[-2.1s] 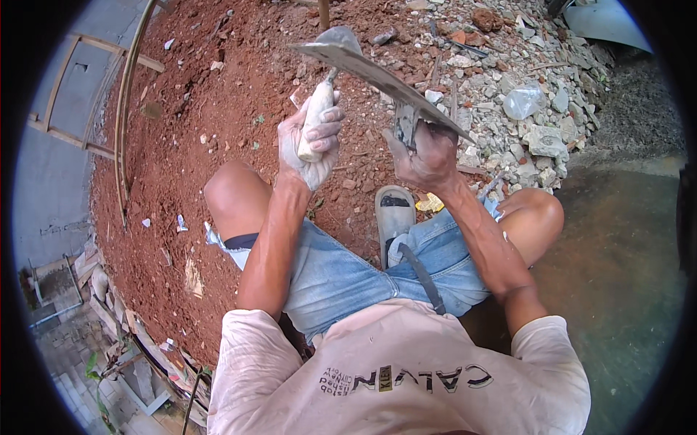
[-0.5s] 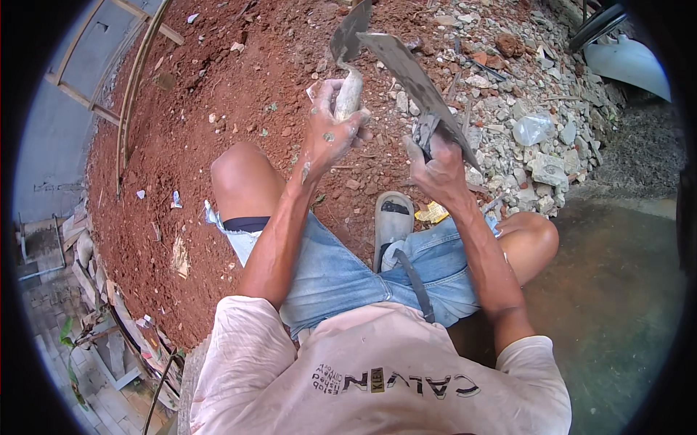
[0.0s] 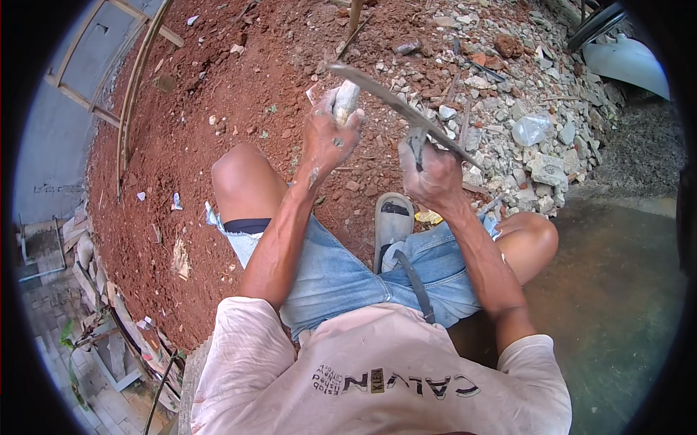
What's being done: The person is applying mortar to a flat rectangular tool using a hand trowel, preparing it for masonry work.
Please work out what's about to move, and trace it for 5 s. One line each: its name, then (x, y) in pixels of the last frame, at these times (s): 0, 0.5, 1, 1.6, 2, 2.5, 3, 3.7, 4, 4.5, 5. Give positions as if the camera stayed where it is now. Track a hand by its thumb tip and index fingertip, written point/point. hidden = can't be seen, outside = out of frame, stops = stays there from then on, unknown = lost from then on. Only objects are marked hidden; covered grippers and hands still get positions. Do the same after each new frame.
small pointed trowel with white handle: (348, 91) (353, 99) (358, 86) (364, 83) (367, 84) (365, 91) (345, 96) (264, 104) (221, 134) (224, 136) (229, 147)
flat rectangular plastering float: (406, 111) (402, 115) (395, 117) (400, 116) (400, 118) (410, 107) (390, 105) (328, 10) outside (253, 51) (298, 64)
left hand: (357, 110)/(346, 93) (363, 113)/(352, 100) (364, 114)/(356, 102) (359, 119)/(352, 98) (364, 118)/(358, 98) (370, 110)/(369, 108) (351, 109)/(350, 101) (250, 116)/(269, 111) (213, 145)/(224, 137) (221, 145)/(229, 138) (229, 154)/(231, 149)
right hand: (402, 143)/(413, 144) (398, 143)/(406, 138) (394, 145)/(403, 142) (397, 143)/(410, 145) (397, 140)/(407, 141) (401, 131)/(408, 129) (383, 125)/(391, 135) (329, 54)/(340, 68) (253, 27)/(275, 51) (244, 69)/(258, 85) (292, 63)/(297, 77)

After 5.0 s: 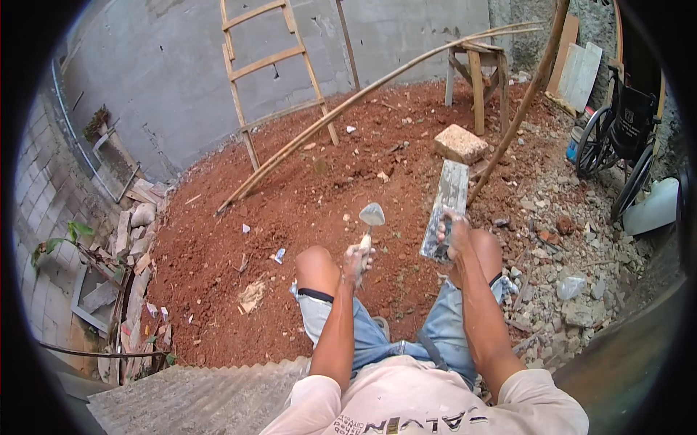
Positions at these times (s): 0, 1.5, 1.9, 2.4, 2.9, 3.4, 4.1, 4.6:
small pointed trowel with white handle: (366, 239) (337, 247) (347, 254) (351, 245) (360, 237) (358, 245) (355, 248) (356, 242)
flat rectangular plastering float: (446, 207) (375, 236) (377, 247) (372, 234) (376, 216) (391, 244) (385, 249) (386, 256)
left hand: (365, 244)/(365, 242) (330, 254)/(337, 243) (337, 250)/(346, 248) (353, 241)/(364, 252) (354, 243)/(364, 241) (349, 251)/(361, 248) stops
right hand: (443, 204)/(442, 214) (385, 263)/(392, 262) (376, 268)/(384, 269) (382, 258)/(386, 262) (392, 249)/(397, 247) (394, 271)/(404, 268) (387, 272)/(397, 269) (387, 273)/(394, 268)

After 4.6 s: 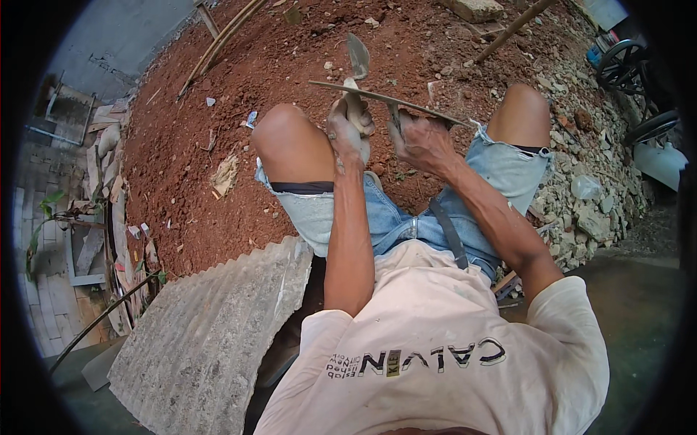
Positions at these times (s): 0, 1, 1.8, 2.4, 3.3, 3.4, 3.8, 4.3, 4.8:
small pointed trowel with white handle: (350, 83) (338, 90) (340, 106) (340, 119) (340, 87) (344, 86) (354, 90) (364, 98) (362, 94)
flat rectangular plastering float: (392, 101) (385, 126) (412, 124) (408, 149) (425, 73) (419, 78) (409, 111) (410, 105) (403, 118)
left hand: (344, 95)/(357, 91) (330, 99)/(344, 93) (344, 105)/(341, 114) (337, 111)/(344, 119) (351, 94)/(348, 96) (355, 96)/(350, 97) (367, 109)/(360, 109) (368, 113)/(362, 108) (373, 113)/(368, 111)
right hand: (392, 123)/(402, 117) (390, 144)/(397, 137) (419, 150)/(427, 147) (419, 169)/(420, 160) (426, 108)/(434, 110) (424, 107)/(433, 109) (416, 139)/(419, 134) (412, 141)/(418, 137) (409, 145)/(414, 143)

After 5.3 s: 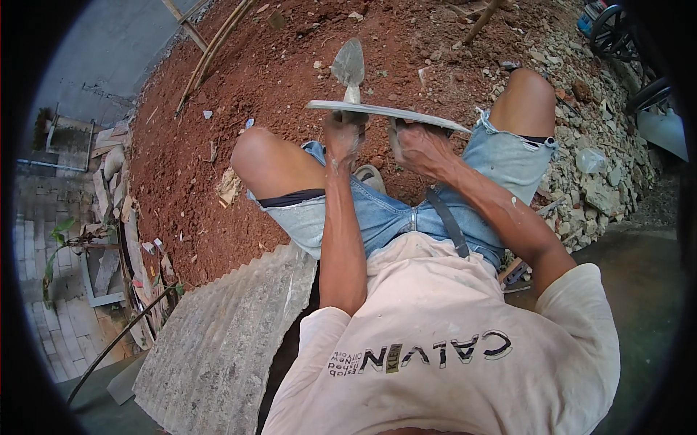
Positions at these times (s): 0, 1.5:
flat rectangular plastering float: (390, 112) (391, 90)
right hand: (397, 133)/(402, 127) (394, 119)/(403, 122)

